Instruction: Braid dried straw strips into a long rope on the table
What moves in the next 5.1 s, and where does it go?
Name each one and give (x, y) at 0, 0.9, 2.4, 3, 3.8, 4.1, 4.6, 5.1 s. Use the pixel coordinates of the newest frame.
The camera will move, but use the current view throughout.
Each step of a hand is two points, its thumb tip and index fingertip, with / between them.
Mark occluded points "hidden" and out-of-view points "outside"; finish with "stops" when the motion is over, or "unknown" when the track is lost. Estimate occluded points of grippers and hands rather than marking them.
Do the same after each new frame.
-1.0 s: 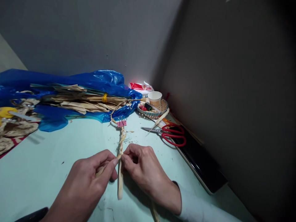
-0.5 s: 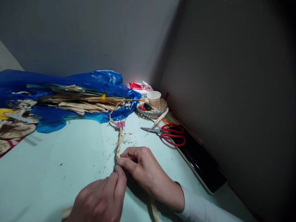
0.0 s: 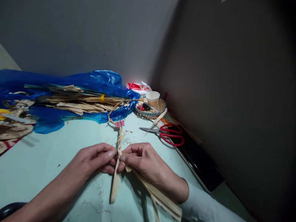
left hand: (121, 152)/(120, 160) (125, 162)/(118, 168) unknown
right hand: (117, 157)/(120, 165) (125, 170)/(123, 176) (119, 159)/(121, 170) (120, 162)/(118, 174) (124, 162)/(125, 175) (123, 165)/(127, 177) (122, 145)/(121, 148) (123, 149)/(120, 153)

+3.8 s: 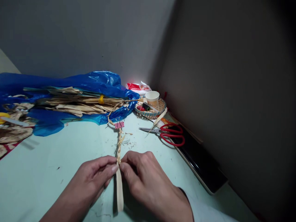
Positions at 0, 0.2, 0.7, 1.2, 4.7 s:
right hand: (123, 164)/(125, 177) (122, 168)/(127, 180) (121, 147)/(121, 150) (122, 151)/(119, 155) (165, 132)/(165, 124)

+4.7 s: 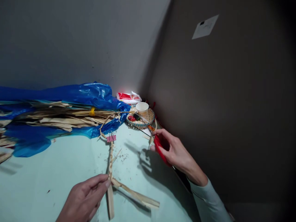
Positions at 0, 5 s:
red-handled scissors: (159, 146) (147, 142)
right hand: (153, 145)/(154, 138) (168, 132)/(169, 142)

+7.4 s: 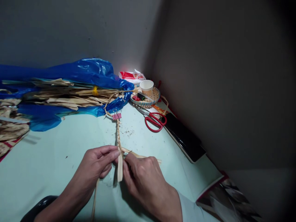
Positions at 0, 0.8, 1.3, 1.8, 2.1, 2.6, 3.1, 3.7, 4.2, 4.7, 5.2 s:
single dried straw strip: (127, 164) (131, 191) hidden hidden hidden hidden hidden hidden hidden hidden hidden
left hand: (122, 149)/(122, 153) (122, 153)/(118, 161) (121, 152)/(121, 160) unknown
right hand: (123, 164)/(124, 169) (124, 150)/(123, 156) (123, 170)/(118, 164) (118, 166)/(119, 163) (117, 150)/(117, 163) (119, 152)/(123, 167) (121, 156)/(130, 166) (118, 154)/(118, 169) (123, 157)/(120, 172) (128, 169)/(125, 171) (115, 181)/(115, 173)

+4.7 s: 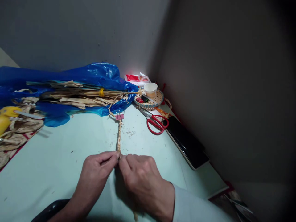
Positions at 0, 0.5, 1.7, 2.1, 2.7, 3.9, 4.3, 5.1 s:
left hand: (121, 155)/(120, 163) (121, 155)/(120, 166) (117, 159)/(122, 168) (114, 170)/(118, 172) (117, 152)/(119, 151) (126, 157)/(117, 166) (124, 156)/(118, 165) (123, 159)/(117, 169)
right hand: (126, 168)/(123, 169) (113, 178)/(114, 171) (117, 154)/(116, 167) (121, 155)/(120, 168) (118, 155)/(115, 167) (127, 162)/(130, 170) (121, 171)/(118, 176) (113, 159)/(117, 169)

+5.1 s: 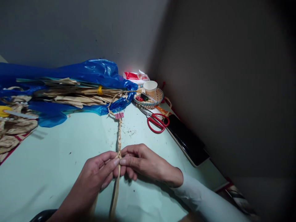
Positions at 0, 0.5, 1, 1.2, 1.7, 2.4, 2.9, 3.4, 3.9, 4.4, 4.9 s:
left hand: (125, 159)/(119, 170) (123, 165)/(119, 176) (119, 166)/(115, 172) (113, 166)/(112, 158) (114, 170)/(116, 178) (114, 171)/(117, 173) (124, 159)/(121, 166) (124, 164)/(118, 172) (122, 160)/(120, 168) (124, 165)/(121, 165) (120, 164)/(118, 163)
right hand: (115, 159)/(119, 170) (118, 157)/(120, 168) (122, 160)/(123, 172) (123, 160)/(122, 170) (123, 161)/(127, 171) (120, 160)/(117, 171) (121, 161)/(119, 166) (123, 170)/(124, 173) (117, 179)/(114, 187) (117, 162)/(117, 178) (119, 165)/(118, 177)

